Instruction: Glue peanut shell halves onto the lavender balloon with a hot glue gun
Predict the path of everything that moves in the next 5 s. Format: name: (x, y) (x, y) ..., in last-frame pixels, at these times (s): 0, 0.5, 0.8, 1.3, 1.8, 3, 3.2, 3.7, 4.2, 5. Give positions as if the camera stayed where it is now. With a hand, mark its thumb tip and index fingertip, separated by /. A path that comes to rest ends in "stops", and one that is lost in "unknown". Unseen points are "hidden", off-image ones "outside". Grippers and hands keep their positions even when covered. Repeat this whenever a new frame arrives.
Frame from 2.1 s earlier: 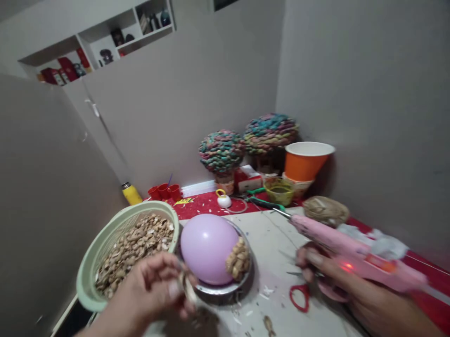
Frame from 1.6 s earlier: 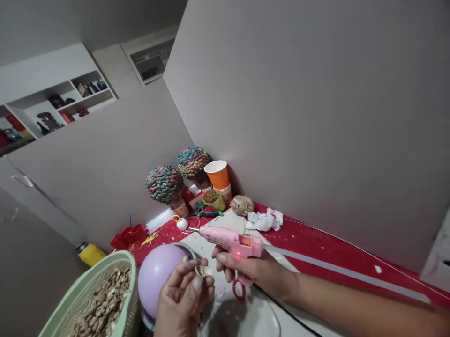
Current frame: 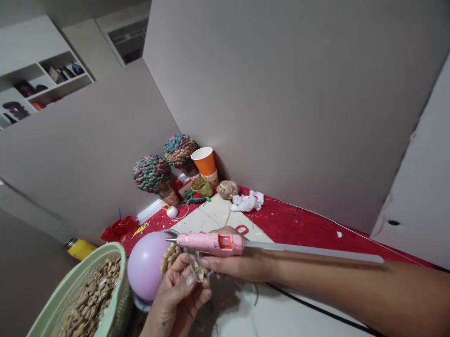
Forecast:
pink hot glue gun: (212, 243) (224, 238) (223, 237) (220, 235) (222, 254) (221, 277) (222, 277) (220, 276) (221, 276) (219, 272)
peanut shell half: (198, 271) (208, 283) (186, 279) (148, 270) (155, 264) (163, 271) (164, 270) stops
left hand: (199, 275)/(194, 258) (202, 288)/(203, 275) (184, 313)/(201, 287) (148, 277)/(151, 254) (154, 271)/(154, 257) (162, 273)/(160, 261) (163, 272)/(161, 262) (164, 275)/(163, 264) (165, 276)/(164, 265) (164, 276)/(162, 260)
right hand: (196, 264)/(182, 254) (201, 255)/(216, 263) unknown

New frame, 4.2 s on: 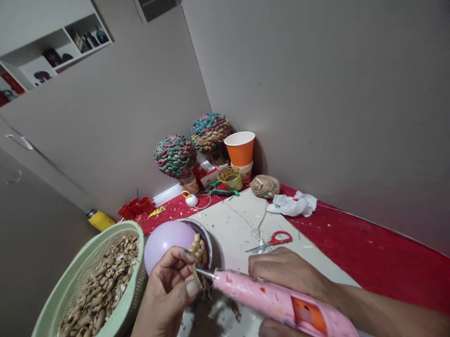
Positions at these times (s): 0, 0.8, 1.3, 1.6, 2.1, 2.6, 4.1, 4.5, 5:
peanut shell half: (198, 277) (198, 276) (194, 271) (193, 269) (190, 267) (188, 264) (203, 277) (200, 272) (195, 267)
left hand: (196, 280)/(191, 263) (196, 282)/(190, 257) (196, 278)/(187, 251) (196, 275)/(185, 251) (193, 272)/(180, 249) (191, 269)/(179, 248) (205, 280)/(189, 254) (199, 277)/(185, 250) (195, 271)/(180, 246)
right hand: (265, 331)/(278, 316) (264, 326)/(273, 309) (261, 326)/(270, 310) (263, 326)/(277, 310) (262, 327)/(272, 312) (264, 331)/(273, 316) outside/(280, 319) (265, 336)/(278, 319) (260, 329)/(272, 314)

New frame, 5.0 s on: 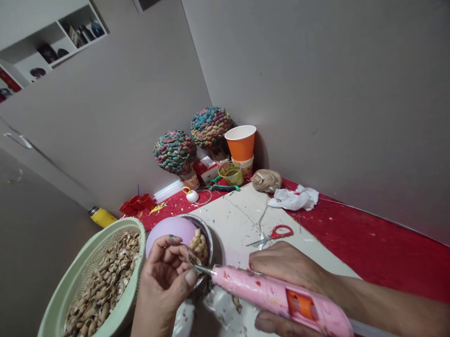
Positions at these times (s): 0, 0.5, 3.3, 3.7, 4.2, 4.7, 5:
pink hot glue gun: (281, 298) (280, 300) (250, 231) stops
peanut shell half: (195, 261) (189, 258) hidden (150, 261) (161, 253) (167, 246) (169, 243)
lavender balloon with glued peanut shells: (173, 233) (173, 233) (161, 265) (168, 259) (179, 257) (183, 253) (184, 253)
right hand: (259, 321)/(272, 306) (260, 321)/(274, 307) (182, 256)/(162, 224) (168, 234)/(164, 222) (168, 233)/(166, 221) stops

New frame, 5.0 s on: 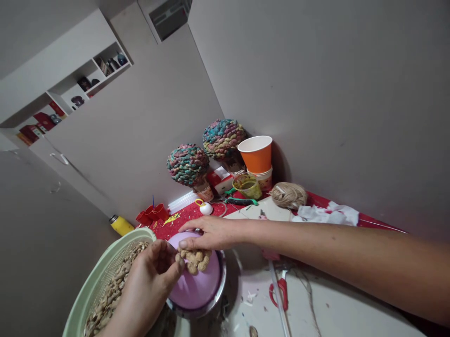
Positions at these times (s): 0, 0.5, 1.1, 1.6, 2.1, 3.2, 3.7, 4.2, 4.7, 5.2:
peanut shell half: (179, 259) (180, 263) (181, 261) (182, 266) (182, 267) hidden hidden (179, 273) (178, 270) (178, 267)
lavender balloon with glued peanut shells: (194, 271) (191, 269) (193, 270) (195, 270) (189, 273) (182, 282) (181, 280) (182, 276) (179, 274) (183, 272)
left hand: (190, 260)/(180, 262) (173, 274)/(174, 263) (175, 272)/(175, 261) (178, 284)/(177, 266) (166, 253)/(171, 235) (181, 267)/(184, 246) (173, 269)/(179, 247) (172, 274)/(168, 244) (144, 289)/(135, 278) (172, 285)/(173, 279)
right hand: (180, 247)/(179, 232) (181, 247)/(180, 231) (180, 247)/(178, 233) (181, 248)/(179, 234) (179, 250)/(175, 234) (180, 286)/(175, 287) (188, 306)/(181, 285) (180, 247)/(171, 241) (173, 243)/(170, 245) (175, 242)/(173, 248)

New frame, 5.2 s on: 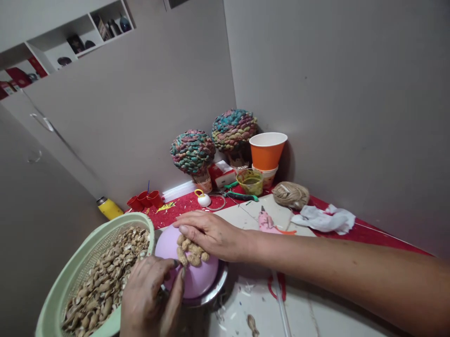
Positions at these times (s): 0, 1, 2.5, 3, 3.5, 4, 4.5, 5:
right hand: (180, 229)/(175, 236) (182, 229)/(176, 236) (177, 248)/(174, 223) (171, 246)/(167, 224) (183, 293)/(170, 261) unknown

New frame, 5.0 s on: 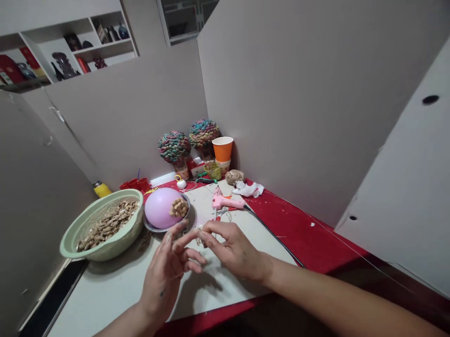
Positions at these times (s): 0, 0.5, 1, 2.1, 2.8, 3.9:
lavender balloon with glued peanut shells: (165, 208) (165, 208) (165, 208) (169, 206) (171, 210) (173, 213)
left hand: (172, 232)/(186, 225) (125, 228)/(117, 219) unknown
right hand: (201, 233)/(207, 249) (309, 139)/(305, 173) (186, 181)/(187, 177) (173, 178)/(172, 175) (171, 182)/(170, 182) (170, 181)/(165, 180)

